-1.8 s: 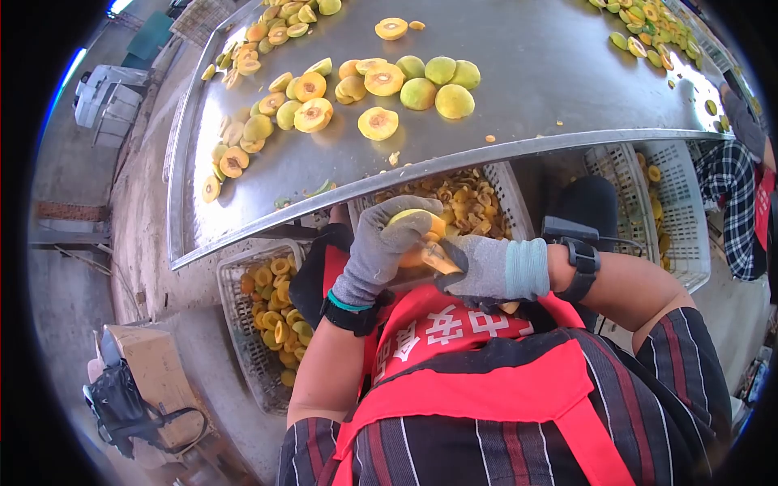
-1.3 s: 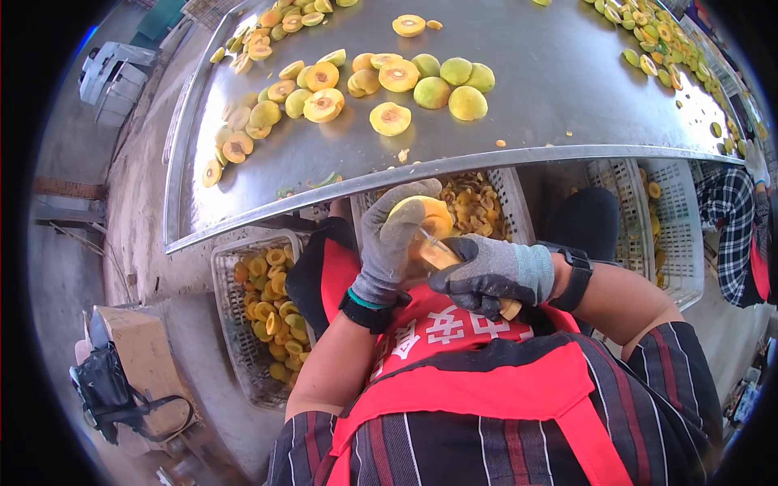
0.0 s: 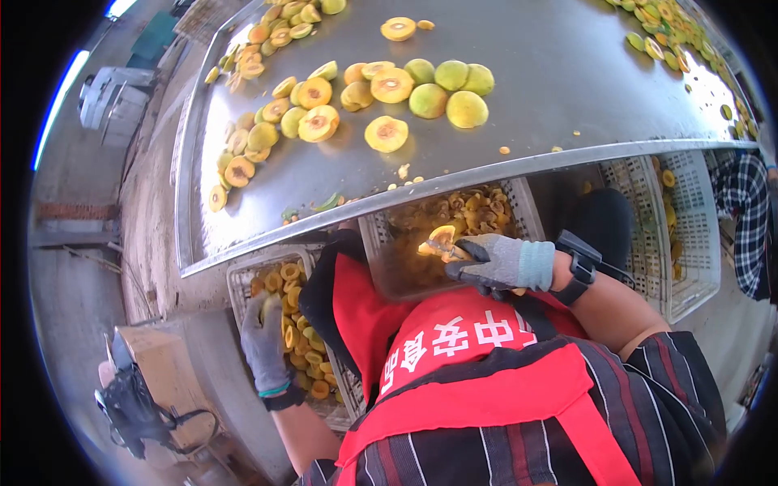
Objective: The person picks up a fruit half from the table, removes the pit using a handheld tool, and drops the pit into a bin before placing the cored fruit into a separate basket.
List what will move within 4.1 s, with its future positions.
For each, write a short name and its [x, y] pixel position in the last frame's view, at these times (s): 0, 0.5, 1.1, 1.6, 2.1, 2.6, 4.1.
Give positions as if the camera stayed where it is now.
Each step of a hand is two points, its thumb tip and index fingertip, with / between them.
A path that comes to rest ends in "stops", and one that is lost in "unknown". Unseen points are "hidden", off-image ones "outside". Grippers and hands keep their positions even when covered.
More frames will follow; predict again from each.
wooden-handled pitting tool: [464, 256] [469, 264] [469, 271] [440, 249] [437, 251] [434, 270] [435, 274]
yellow peach half: [387, 134] [393, 129] [413, 242] [392, 256] [397, 252] [408, 253] [409, 230]
left hand: [258, 298]/[263, 290] [403, 145]/[384, 114] [393, 244]/[414, 213] [352, 250]/[395, 218] [372, 246]/[381, 215] [391, 243]/[405, 216] [363, 208]/[408, 183]
right hand: [449, 271]/[458, 272] [461, 239]/[474, 275] [435, 248]/[433, 266] [422, 272]/[433, 236] [432, 277]/[435, 245] [431, 295]/[435, 266] [429, 290]/[433, 301]

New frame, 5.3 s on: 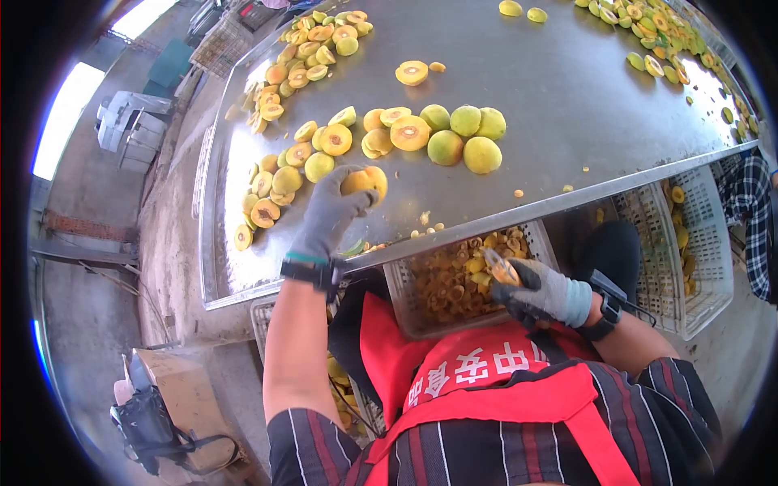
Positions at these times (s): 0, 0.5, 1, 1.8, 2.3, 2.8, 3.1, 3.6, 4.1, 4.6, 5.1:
wooden-handled pitting tool: [506, 273] [466, 267] [448, 290] [454, 324] [458, 330] [460, 325] [464, 319] [459, 332] [449, 336] [482, 302] [519, 288]
yellow peach half: [365, 186] [417, 295] [415, 301] [427, 321] [429, 326] [430, 315] [434, 318] [430, 317] [413, 311] [306, 343] hidden
left hand: [375, 196]/[367, 172] [424, 296]/[418, 252] [393, 288]/[421, 256] [424, 306]/[441, 268] [430, 300]/[457, 278] [433, 285]/[449, 263] [431, 282]/[451, 267] [438, 294]/[451, 270] [401, 293]/[420, 252] [273, 349]/[286, 321] [431, 206]/[419, 174]
right hand: [495, 294]/[498, 289] [448, 283]/[437, 273] [441, 312]/[451, 283] [449, 351]/[451, 330] [450, 364]/[457, 351] [447, 350]/[450, 342] [461, 344]/[461, 319] [448, 355]/[456, 354] [441, 352]/[446, 364] [471, 315]/[467, 321] [509, 304]/[504, 309]

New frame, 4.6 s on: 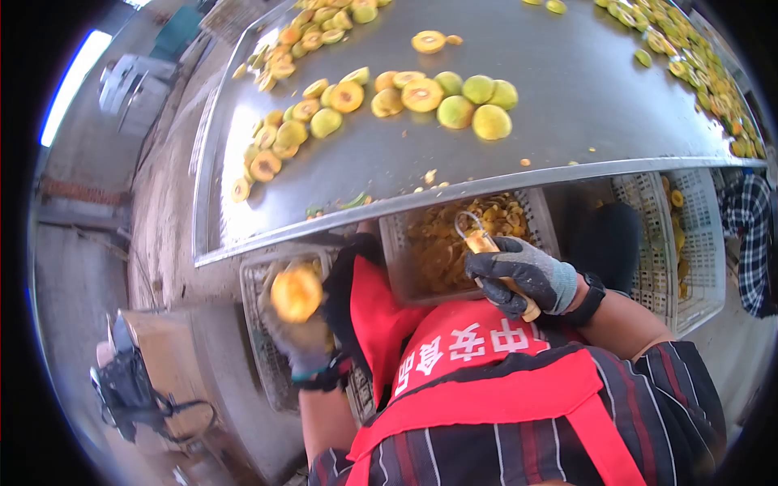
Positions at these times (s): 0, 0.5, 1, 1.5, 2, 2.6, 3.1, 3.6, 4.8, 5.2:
wooden-handled pitting tool: [489, 253] [525, 245] [532, 242] [480, 225] [470, 244] [462, 264] [468, 273] [473, 272] [505, 241] [511, 236]
yellow-green peach half: [491, 123] [491, 123] [466, 130] [429, 224] [438, 232] [450, 233] [452, 239] [461, 236] hidden hidden
left hand: [261, 298]/[277, 271] [443, 153]/[433, 124] [496, 144]/[481, 125] [403, 201]/[435, 180] [443, 224]/[450, 193] [445, 220]/[450, 196] [472, 226]/[476, 220] [457, 217]/[480, 208] [341, 202]/[329, 177] [461, 138]/[449, 112]
right hand: [477, 264]/[471, 273] [515, 259]/[509, 265] [523, 252]/[516, 261] [474, 248]/[477, 225] [467, 270]/[473, 246] [455, 299]/[448, 265] [459, 304]/[448, 288] [463, 300]/[470, 309] [494, 257]/[493, 259] [501, 253]/[493, 250]

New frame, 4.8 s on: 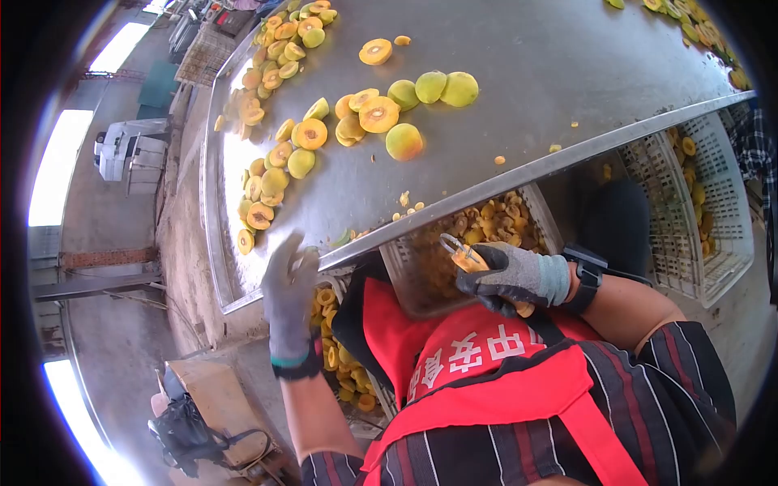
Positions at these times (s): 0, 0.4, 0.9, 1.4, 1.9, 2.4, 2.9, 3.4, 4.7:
wooden-handled pitting tool: [474, 265] [483, 257] [422, 266] [434, 289] [425, 317] [429, 305] [437, 298] [433, 301] [479, 263]
green peach half with red blush: [404, 142] [402, 147] [381, 273] [384, 279] [395, 293] [415, 276] [422, 264] [414, 265] hidden
yellow peach half: [378, 114] [378, 114] [378, 114] [378, 114] [378, 114] [378, 114] [378, 114] [378, 114] [386, 139]
left hand: [314, 256]/[300, 233] [420, 155]/[404, 128] [328, 262]/[380, 229] [387, 274]/[396, 256] [402, 295]/[414, 282] [401, 260]/[425, 248] [400, 243]/[422, 228] [373, 253]/[412, 222] [391, 154]/[382, 126]
right hand: [462, 287]/[466, 285] [471, 280]/[468, 273] [419, 288]/[424, 257] [433, 312]/[423, 287] [424, 339]/[426, 324] [423, 326]/[437, 330] [427, 318]/[436, 323] [434, 309]/[439, 320] [460, 274]/[477, 287]

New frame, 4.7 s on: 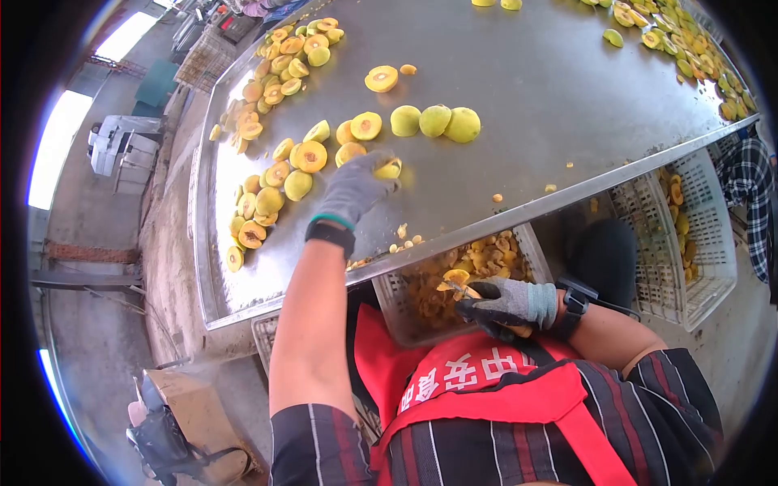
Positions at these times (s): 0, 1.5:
wooden-handled pitting tool: [477, 298] [428, 320]
yellow peach half: [387, 169] [404, 319]
left hand: [393, 186]/[385, 156] [378, 312]/[393, 288]
right hand: [460, 309]/[473, 320] [416, 345]/[418, 328]

